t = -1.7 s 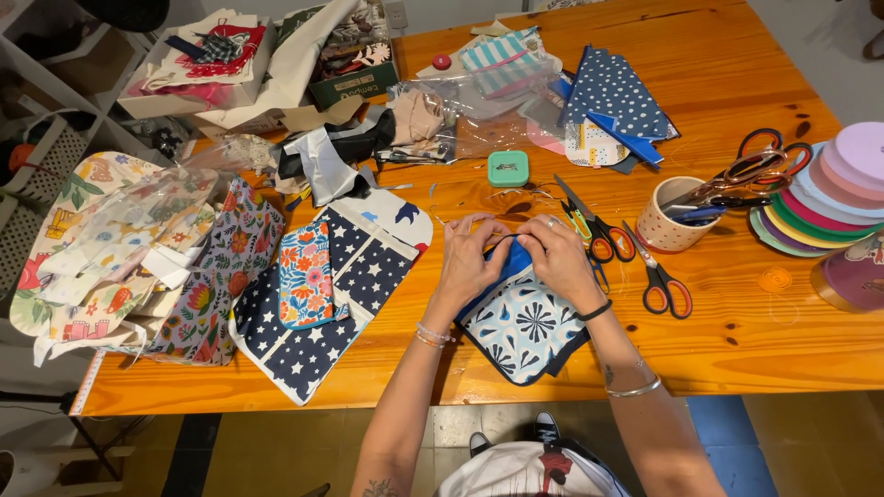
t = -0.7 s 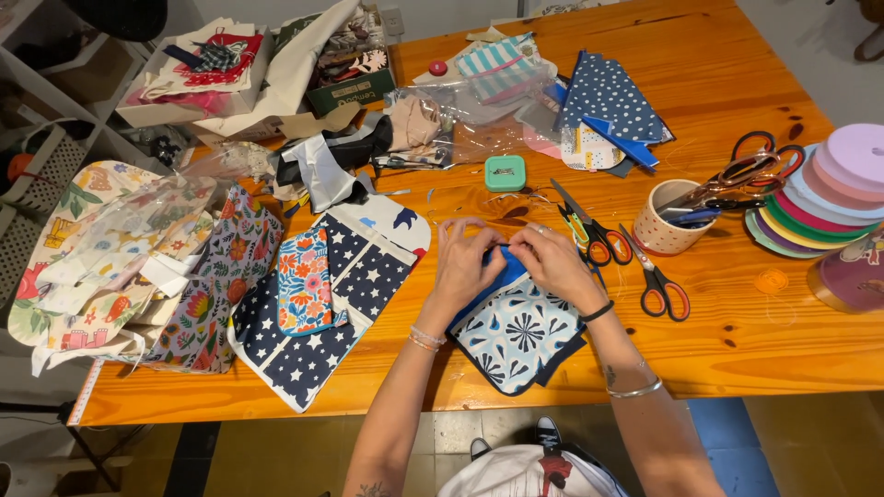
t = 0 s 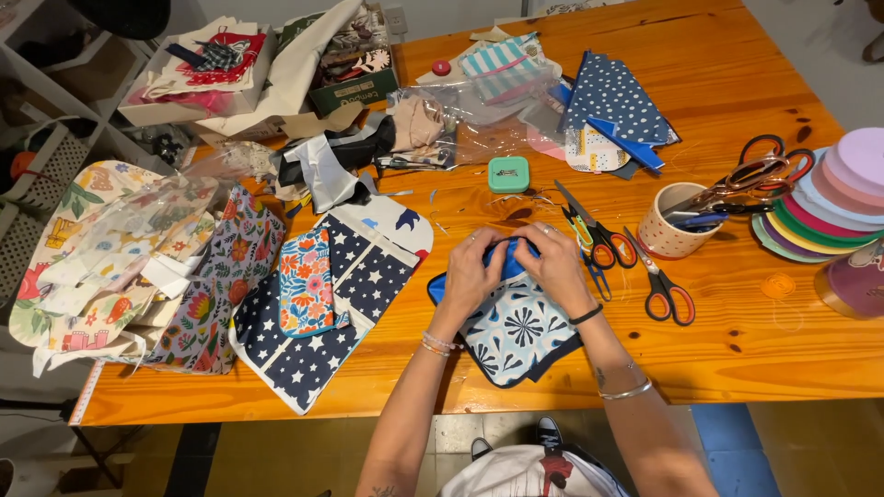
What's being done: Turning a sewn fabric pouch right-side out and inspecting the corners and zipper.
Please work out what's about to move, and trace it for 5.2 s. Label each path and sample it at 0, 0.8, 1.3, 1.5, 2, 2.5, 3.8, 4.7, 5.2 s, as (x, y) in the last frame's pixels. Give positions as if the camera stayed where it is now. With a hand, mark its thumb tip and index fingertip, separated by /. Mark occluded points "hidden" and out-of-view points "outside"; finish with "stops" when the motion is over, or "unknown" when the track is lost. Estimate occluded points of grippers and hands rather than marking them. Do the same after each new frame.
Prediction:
blue and white patterned fabric pouch: (508, 318) (508, 321) (508, 310) (501, 315) (497, 322) (499, 325) (508, 328) (504, 341) (516, 327)
left hand: (506, 242)/(508, 244) (499, 242)/(502, 241) (465, 245)/(469, 243) (476, 243)/(470, 225) (466, 264)/(467, 268) (493, 259)/(496, 254) (495, 267)/(488, 267) (495, 267)/(491, 268) (488, 248)/(495, 250)
right hand: (518, 237)/(511, 236) (518, 240)/(507, 236) (516, 244)/(513, 240) (504, 251)/(498, 252) (522, 255)/(521, 256) (503, 250)/(503, 251) (511, 248)/(509, 247) (494, 256)/(491, 254) (493, 244)/(492, 243)

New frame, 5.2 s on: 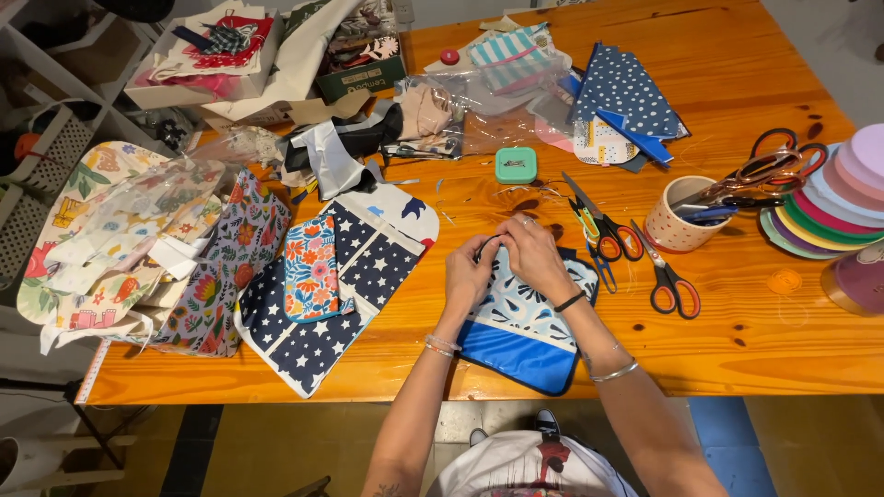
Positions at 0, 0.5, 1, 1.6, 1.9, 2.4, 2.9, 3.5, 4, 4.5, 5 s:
blue and white patterned fabric pouch: (522, 318) (518, 303) (518, 298) (523, 302) (525, 304) (530, 303) (530, 305) (526, 306) (524, 292) (525, 291) (517, 289)
left hand: (495, 238)/(502, 240) (472, 236)/(483, 238) (483, 236)/(487, 233) (516, 239)/(508, 238) (513, 231)/(512, 229) (518, 231)/(515, 229) (512, 229)/(514, 230) (511, 229)/(512, 232) (492, 232)/(495, 237) (504, 228)/(504, 234) (496, 229)/(496, 236)
right hand: (501, 234)/(499, 234) (513, 233)/(507, 229) (529, 237)/(527, 209) (526, 233)/(524, 229) (528, 233)/(525, 228) (529, 230)/(528, 228) (519, 230)/(525, 229) (521, 231)/(523, 232) (604, 228)/(604, 229) (584, 226)/(591, 225) (596, 204)/(601, 200)

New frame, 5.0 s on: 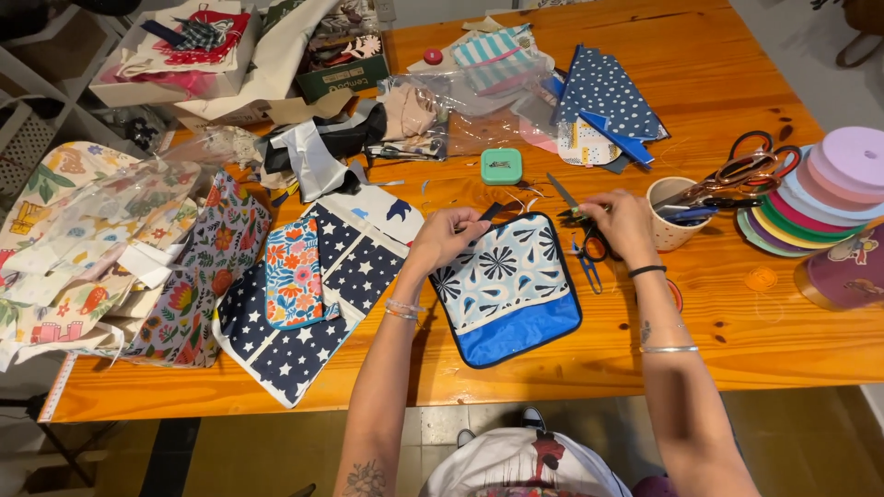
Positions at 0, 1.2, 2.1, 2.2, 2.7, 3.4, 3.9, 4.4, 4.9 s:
blue and white patterned fabric pouch: (506, 290) (515, 294) (507, 301) (507, 301) (533, 228) (508, 199) (528, 206) (498, 219) (493, 216)
green and black thread snips: (576, 215) (522, 229) (517, 238) (517, 238) (534, 228) (508, 231) (517, 232) (509, 239) (521, 237)
left hand: (484, 229)/(484, 236) (499, 225)/(507, 224) (500, 229)/(503, 232) (501, 229)/(503, 232) (485, 204)/(494, 196) (488, 224)/(487, 202) (493, 226)/(488, 209) (484, 225)/(486, 218) (491, 228)/(492, 220)
right hand: (581, 204)/(585, 200) (527, 232)/(538, 228) (528, 236)/(526, 236) (527, 237)/(524, 235) (529, 238)/(534, 213) (504, 236)/(510, 214) (499, 232)/(510, 215) (506, 248)/(512, 225) (527, 245)/(528, 223)

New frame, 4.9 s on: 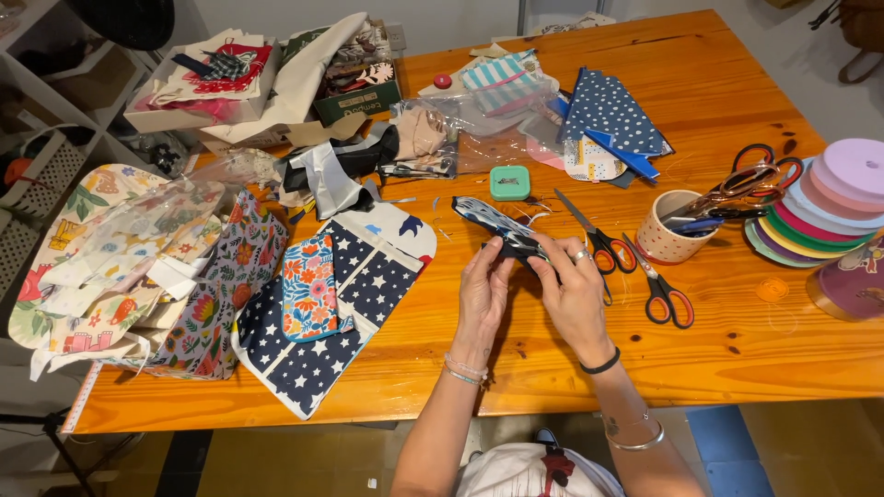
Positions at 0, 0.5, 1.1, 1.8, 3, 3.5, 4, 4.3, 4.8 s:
blue and white patterned fabric pouch: (500, 231) (501, 217) (500, 218) (494, 227) (500, 244) (516, 261) (512, 266) (516, 269) (508, 276)
green and black thread snips: (528, 248) (534, 250) (530, 246) (527, 247) (527, 247) (529, 248) (520, 237) (519, 219) (519, 218)
right hand: (533, 258)/(534, 236) (530, 256)/(529, 237) (531, 255)/(527, 236) (533, 251)/(529, 234) (517, 236)/(508, 235) (525, 237)/(512, 248) (537, 225)/(513, 191) (554, 202)/(525, 167) (540, 198)/(512, 174)

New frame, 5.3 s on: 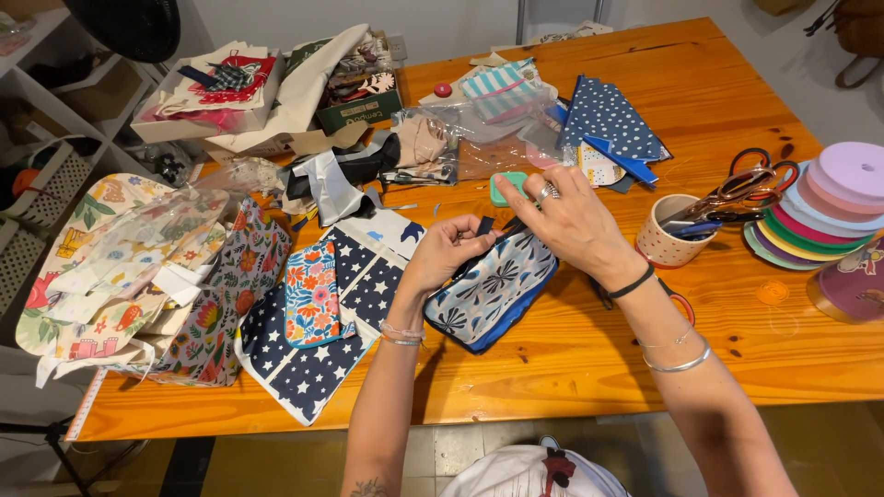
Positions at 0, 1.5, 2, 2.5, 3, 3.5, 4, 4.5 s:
blue and white patterned fabric pouch: (493, 290) (482, 296) (480, 299) (480, 298) (483, 310) (503, 277) (508, 294) (504, 289)
green and black thread snips: (515, 225) hidden hidden hidden hidden (553, 213) (542, 230) (543, 227)
right hand: (527, 195)/(500, 178) (530, 215)/(514, 206) (534, 216)/(514, 209) (533, 216)/(515, 210) (534, 216)/(525, 216) (542, 208)/(533, 198) (530, 238)/(526, 228) (545, 224)/(520, 207)

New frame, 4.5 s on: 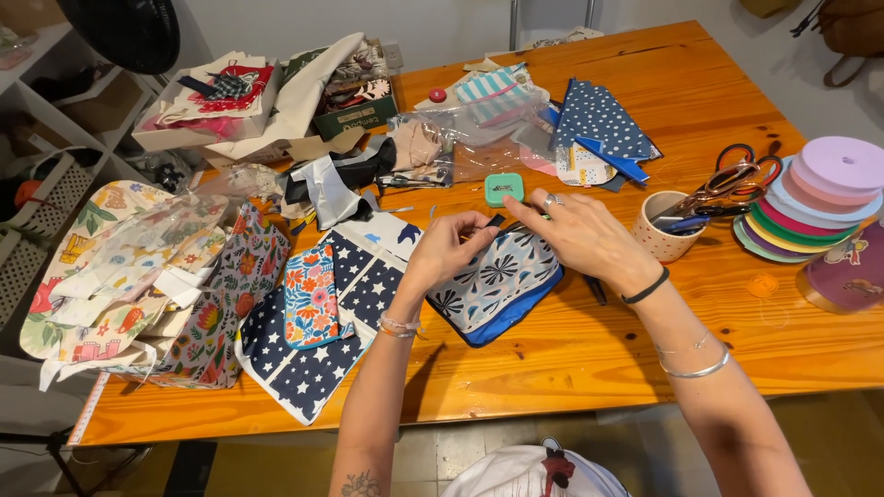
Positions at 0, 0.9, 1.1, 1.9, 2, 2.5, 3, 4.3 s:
blue and white patterned fabric pouch: (497, 284) (500, 282) (505, 285) (507, 295) (509, 293) (496, 285) (497, 293) (499, 308)
green and black thread snips: (535, 224) (538, 220) (538, 218) (532, 221) (534, 220) (535, 219) (525, 226) (517, 232)
left hand: (494, 234)/(495, 239) (493, 235)/(493, 240) (503, 232)/(499, 232) (505, 237)/(501, 235) (501, 237)/(497, 237) (498, 244)/(497, 242) (498, 236)/(497, 234) (512, 245)/(512, 236)
right hand: (536, 220)/(511, 204) (527, 232)/(524, 214) (525, 230)/(525, 222) (522, 230)/(520, 224) (524, 229)/(523, 222) (523, 230)/(513, 202) (515, 233)/(510, 226) (532, 230)/(514, 228)

